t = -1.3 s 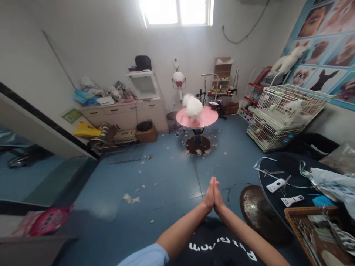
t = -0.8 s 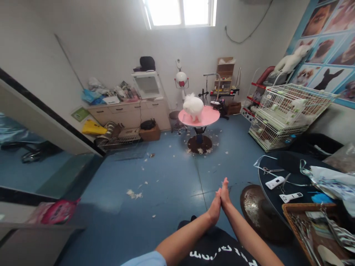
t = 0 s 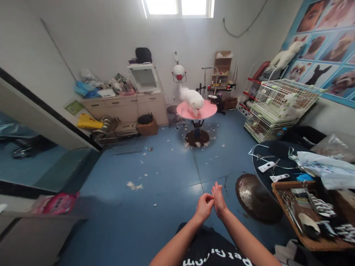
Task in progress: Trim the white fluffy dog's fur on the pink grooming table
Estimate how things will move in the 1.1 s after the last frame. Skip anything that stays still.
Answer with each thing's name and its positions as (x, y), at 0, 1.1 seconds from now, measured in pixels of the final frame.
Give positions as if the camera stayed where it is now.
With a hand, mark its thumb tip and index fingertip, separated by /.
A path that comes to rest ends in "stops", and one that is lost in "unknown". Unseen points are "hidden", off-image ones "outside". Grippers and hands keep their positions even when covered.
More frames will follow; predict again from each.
left hand: (215, 201)/(214, 201) (207, 193)/(206, 194)
right hand: (220, 186)/(212, 181) (210, 196)/(206, 196)

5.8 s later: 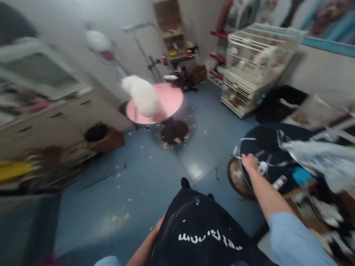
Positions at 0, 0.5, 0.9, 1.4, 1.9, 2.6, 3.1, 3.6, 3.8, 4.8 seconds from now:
metal grooming scissors: hidden hidden (207, 153) (196, 125) (185, 116) (176, 119) (170, 111) (154, 100) (155, 100) (127, 76)
white fluffy dog: (143, 97) (143, 97) (143, 97) (143, 97) (139, 93) (136, 89) (133, 86) (134, 80) stops

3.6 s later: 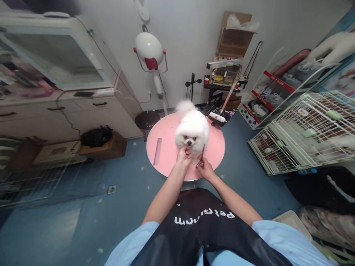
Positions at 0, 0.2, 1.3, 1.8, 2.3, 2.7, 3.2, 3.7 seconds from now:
metal grooming scissors: (202, 156) (202, 155) (187, 125) (185, 121) (191, 118) (190, 121) (191, 120) (192, 116)
right hand: (196, 167)/(198, 162) (197, 164)/(199, 160) (195, 119)/(197, 120) (193, 114)/(195, 115) (199, 110)/(201, 112) (199, 113)/(199, 114) (200, 114)/(201, 113) (200, 109)/(201, 109)

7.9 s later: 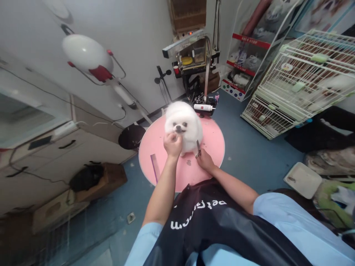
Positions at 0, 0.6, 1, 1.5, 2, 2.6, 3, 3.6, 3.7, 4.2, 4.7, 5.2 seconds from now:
metal grooming scissors: (199, 149) (198, 146) (198, 146) (197, 141) (199, 139) (201, 137) (200, 148) (199, 146) (197, 145) (199, 145) (197, 142) (195, 138)
right hand: (196, 156)/(196, 152) (196, 156)/(197, 150) (195, 156)/(196, 151) (196, 152)/(197, 146) (199, 151)/(198, 146) (203, 148)/(201, 143) (198, 155)/(198, 150) (196, 154)/(196, 149) (196, 154)/(196, 148) (198, 153)/(197, 147) (198, 151)/(197, 145) (199, 148)/(198, 142)

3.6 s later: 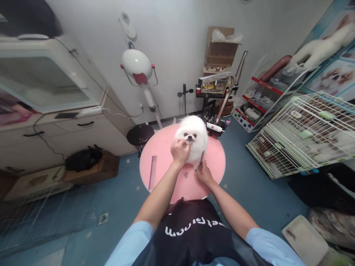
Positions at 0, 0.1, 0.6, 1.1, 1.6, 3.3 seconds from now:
metal grooming scissors: (201, 161) (200, 160) (201, 160) (200, 157) (199, 152) hidden
purple grooming comb: (153, 172) (153, 172) (153, 172) (153, 172) (153, 172) (168, 179)
right hand: (196, 168)/(197, 163) (196, 168)/(198, 162) (198, 167)/(198, 162) (199, 165)/(199, 159) (201, 162)/(201, 156) (180, 183)/(177, 183)

